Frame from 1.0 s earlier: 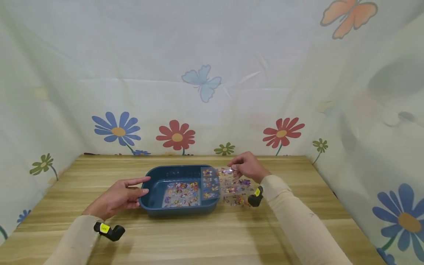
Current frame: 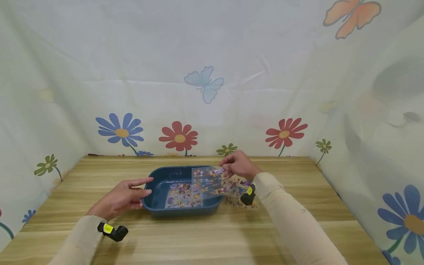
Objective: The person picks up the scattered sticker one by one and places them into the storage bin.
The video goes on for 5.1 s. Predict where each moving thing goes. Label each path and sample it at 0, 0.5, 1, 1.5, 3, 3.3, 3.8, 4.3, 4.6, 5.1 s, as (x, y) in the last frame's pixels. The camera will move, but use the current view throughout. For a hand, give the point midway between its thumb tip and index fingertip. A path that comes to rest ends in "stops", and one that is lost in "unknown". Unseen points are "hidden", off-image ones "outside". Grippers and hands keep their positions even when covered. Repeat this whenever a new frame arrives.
clear sticker sheet with small cartoon figures: (211, 182) (206, 182) (201, 181) (196, 181) (186, 182) (185, 183) (184, 184) (184, 186) stops
right hand: (218, 165) (214, 165) (208, 164) (203, 164) (195, 165) (194, 166) (193, 167) stops

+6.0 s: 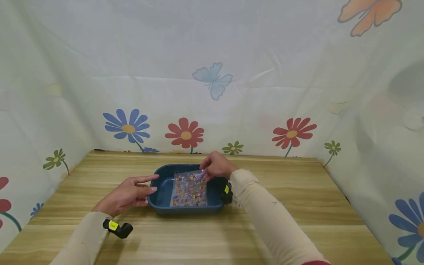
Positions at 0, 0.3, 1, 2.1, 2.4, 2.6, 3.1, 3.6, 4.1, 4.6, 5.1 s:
right hand: (198, 170) (198, 170) (198, 170) (201, 173) (200, 175) (201, 175) (203, 173) (204, 169) (215, 168) (224, 166) (235, 169)

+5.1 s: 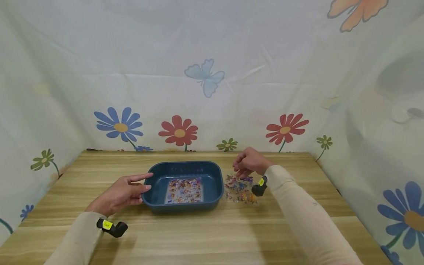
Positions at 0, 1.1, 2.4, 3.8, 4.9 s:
right hand: (230, 166) (245, 176) (246, 171) (247, 169) (248, 165)

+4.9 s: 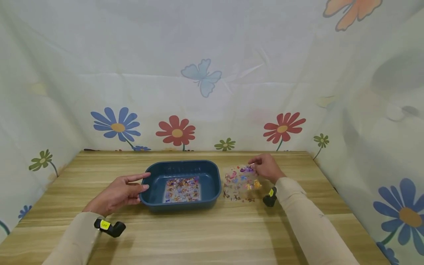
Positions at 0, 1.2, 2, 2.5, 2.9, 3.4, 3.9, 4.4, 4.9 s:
clear sticker sheet with purple, pink and orange figures: (242, 180) (242, 177) (238, 175) (234, 174) (230, 174) (226, 175) (223, 175) (217, 175) (213, 174)
right hand: (245, 164) (244, 160) (238, 159) (236, 159) (232, 158) (229, 159) (226, 158) (221, 158) (217, 158)

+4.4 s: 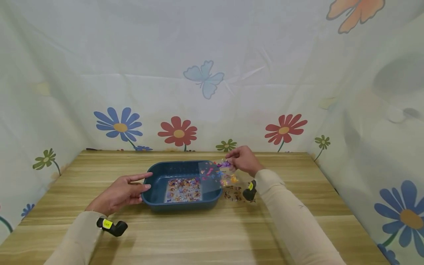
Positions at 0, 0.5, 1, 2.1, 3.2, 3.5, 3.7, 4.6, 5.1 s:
clear sticker sheet with purple, pink and orange figures: (219, 175) (214, 175) (209, 175) (199, 176) (190, 179) (188, 180) (186, 180) (184, 185) (184, 186)
right hand: (223, 159) (219, 158) (215, 158) (206, 159) (198, 161) (195, 161) (194, 161) (193, 166) (192, 167)

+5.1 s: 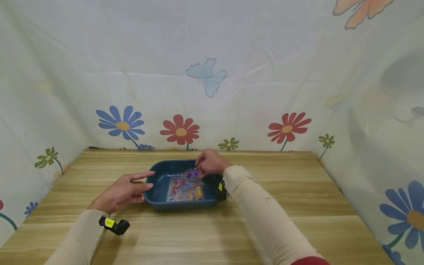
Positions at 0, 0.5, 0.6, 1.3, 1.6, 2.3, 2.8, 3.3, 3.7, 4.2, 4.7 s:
right hand: (195, 166) (196, 167) (196, 167) (196, 169) (196, 170) (199, 168) (202, 165) (207, 164) (214, 161) (224, 163) (236, 167)

